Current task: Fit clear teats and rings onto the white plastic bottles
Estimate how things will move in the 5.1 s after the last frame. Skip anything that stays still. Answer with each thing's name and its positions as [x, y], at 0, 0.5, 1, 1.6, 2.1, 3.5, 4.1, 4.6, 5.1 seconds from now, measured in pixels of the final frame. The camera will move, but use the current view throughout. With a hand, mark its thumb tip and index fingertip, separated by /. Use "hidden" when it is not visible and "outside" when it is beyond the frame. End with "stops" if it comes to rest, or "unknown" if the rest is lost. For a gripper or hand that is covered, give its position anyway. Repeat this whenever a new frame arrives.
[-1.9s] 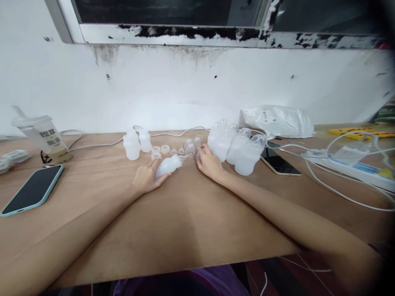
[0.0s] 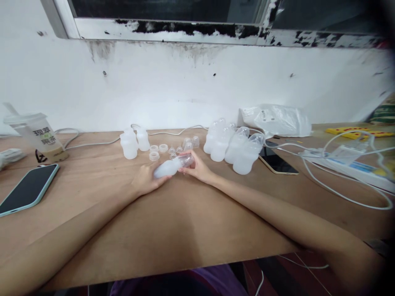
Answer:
white plastic bottle with teat: [167, 169] [167, 170] [173, 169] [225, 160] [228, 158] stops
clear dome bottle cap: [186, 160] [186, 159] [185, 153] hidden hidden [235, 137] stops
translucent screw ring: [154, 156] [154, 156] [154, 156] [154, 156] [154, 156] [155, 156] [163, 161] [164, 165] [165, 166]
clear silicone teat: [173, 155] [173, 155] [173, 155] [173, 155] [173, 155] [173, 155] [173, 156] [178, 165] [179, 166]
left hand: [169, 175]/[165, 162] [171, 174]/[171, 166] [174, 177]/[176, 168] [171, 175]/[173, 168] [171, 175]/[173, 168] [164, 171]/[166, 161] [162, 171]/[169, 163] [168, 171]/[166, 159] [168, 171]/[166, 164]
right hand: [179, 169]/[180, 156] [177, 170]/[179, 156] [181, 166]/[181, 150] [224, 151]/[228, 136] [226, 145]/[230, 133] [175, 169]/[173, 162] [173, 157]/[174, 154] [178, 167]/[180, 164] [178, 168]/[179, 164]

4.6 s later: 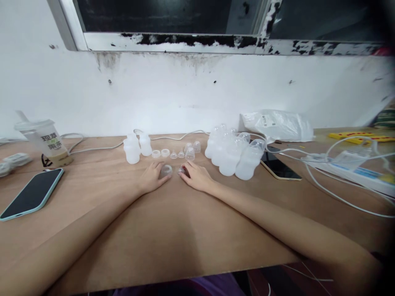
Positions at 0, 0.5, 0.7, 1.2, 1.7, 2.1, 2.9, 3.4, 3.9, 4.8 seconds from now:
translucent screw ring: [167, 170] [167, 172] [168, 172] [167, 170] [166, 170] [168, 170] [171, 169] [174, 172] stops
clear silicone teat: [181, 170] [182, 171] [181, 170] [180, 168] [180, 167] [182, 163] [175, 169] [175, 172] stops
left hand: [170, 176]/[168, 164] [170, 176]/[168, 169] [170, 177]/[169, 168] [168, 176]/[168, 166] [167, 174]/[166, 165] [169, 175]/[168, 164] [174, 176]/[173, 163] [175, 178]/[176, 166] [173, 178]/[174, 173] [174, 175]/[174, 171]
right hand: [181, 173]/[182, 169] [181, 174]/[182, 169] [181, 172]/[180, 166] [182, 172]/[179, 166] [182, 170]/[179, 164] [184, 167]/[182, 156] [183, 173]/[174, 171] [178, 174]/[175, 163] [177, 178]/[173, 172] [176, 176]/[172, 169]

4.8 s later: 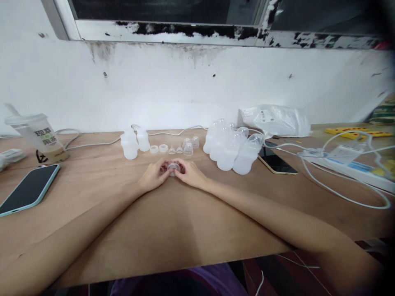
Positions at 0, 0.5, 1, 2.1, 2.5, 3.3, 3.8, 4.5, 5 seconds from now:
left hand: [172, 170]/[171, 166] [170, 169]/[170, 167] [170, 170]/[169, 169] [169, 170]/[168, 168] [169, 170]/[168, 169] [169, 170]/[168, 166] [169, 173]/[168, 167] [170, 173]/[168, 170] [153, 156]/[146, 148]

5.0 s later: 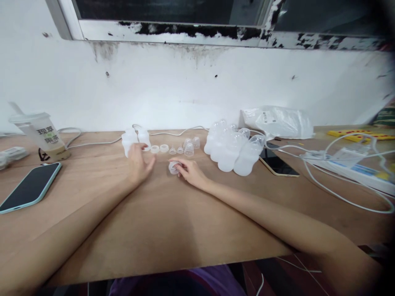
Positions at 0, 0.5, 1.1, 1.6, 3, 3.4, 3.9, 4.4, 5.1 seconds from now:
translucent screw ring: [174, 168] [181, 160] [183, 158] [187, 155] [178, 162] stops
clear silicone teat: [174, 169] [180, 162] [184, 160] [188, 157] [185, 162] stops
white plastic bottle: [130, 142] [132, 146] [165, 160] [163, 156] [162, 165] [162, 165] [161, 165] [163, 164] [165, 165]
left hand: [154, 156]/[147, 148] [140, 154]/[130, 152] [170, 171]/[165, 158] [164, 166]/[159, 154] [163, 164]/[162, 162] [161, 163]/[162, 163] [161, 162]/[161, 161] [163, 171]/[163, 159] [163, 172]/[164, 158]
right hand: [177, 166]/[168, 160] [181, 159]/[176, 152] [183, 156]/[187, 145] [186, 152]/[183, 150] [179, 169]/[176, 156] [179, 170]/[175, 158] [179, 169]/[176, 157] [179, 165]/[176, 156] [179, 165]/[179, 162]

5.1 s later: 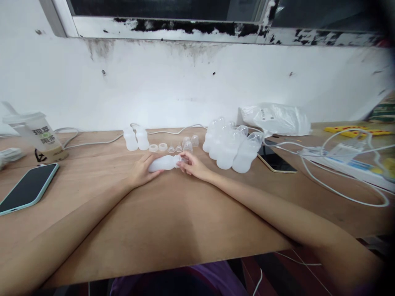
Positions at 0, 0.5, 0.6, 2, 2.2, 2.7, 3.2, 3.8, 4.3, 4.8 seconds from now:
translucent screw ring: [178, 161] [179, 164] [179, 164] [177, 165] [176, 164] [172, 153] [171, 152] [171, 152] [173, 155] [173, 157]
clear silicone teat: [184, 161] hidden hidden [182, 164] [182, 163] [178, 150] [177, 149] [176, 150] [178, 153] [179, 154]
clear dome bottle cap: [188, 146] [188, 146] [188, 146] [188, 146] [188, 146] [189, 149] [178, 168] [184, 155] stops
right hand: [177, 163]/[177, 161] [179, 162]/[178, 166] [178, 165]/[177, 164] [176, 167]/[176, 163] [175, 164]/[176, 163] [190, 154]/[185, 143] [177, 175]/[172, 164] [186, 150]/[184, 150] [184, 155]/[182, 149] [180, 162]/[180, 150]

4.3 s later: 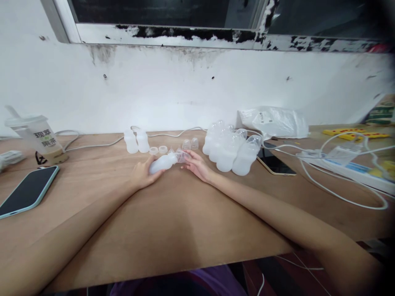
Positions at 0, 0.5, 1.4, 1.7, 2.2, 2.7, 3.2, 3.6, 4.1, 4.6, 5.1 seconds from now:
translucent screw ring: [173, 158] [174, 159] [180, 165] [180, 162] [197, 143] [201, 141] [205, 139] stops
clear silicone teat: [178, 155] [179, 157] [185, 164] [185, 160] hidden hidden hidden hidden hidden hidden hidden
white plastic bottle: [161, 164] [162, 165] [168, 170] [168, 171] [195, 153] [202, 150] stops
clear dome bottle cap: [182, 156] [185, 158] [186, 164] [186, 159] [198, 138] [202, 135] [206, 133] stops
left hand: [164, 170]/[159, 161] [164, 171]/[159, 161] [171, 175]/[165, 169] [171, 170]/[169, 170] [167, 174]/[167, 165] [167, 176]/[169, 174] [168, 180]/[169, 166] [168, 182]/[171, 167] [168, 180]/[170, 166] [165, 157]/[163, 147] [165, 158]/[165, 152]
right hand: [185, 157]/[182, 152] [180, 165]/[180, 152] [177, 171]/[177, 159] [179, 166]/[178, 155] [195, 144]/[193, 133] [199, 139]/[199, 131] [179, 170]/[175, 154] unknown

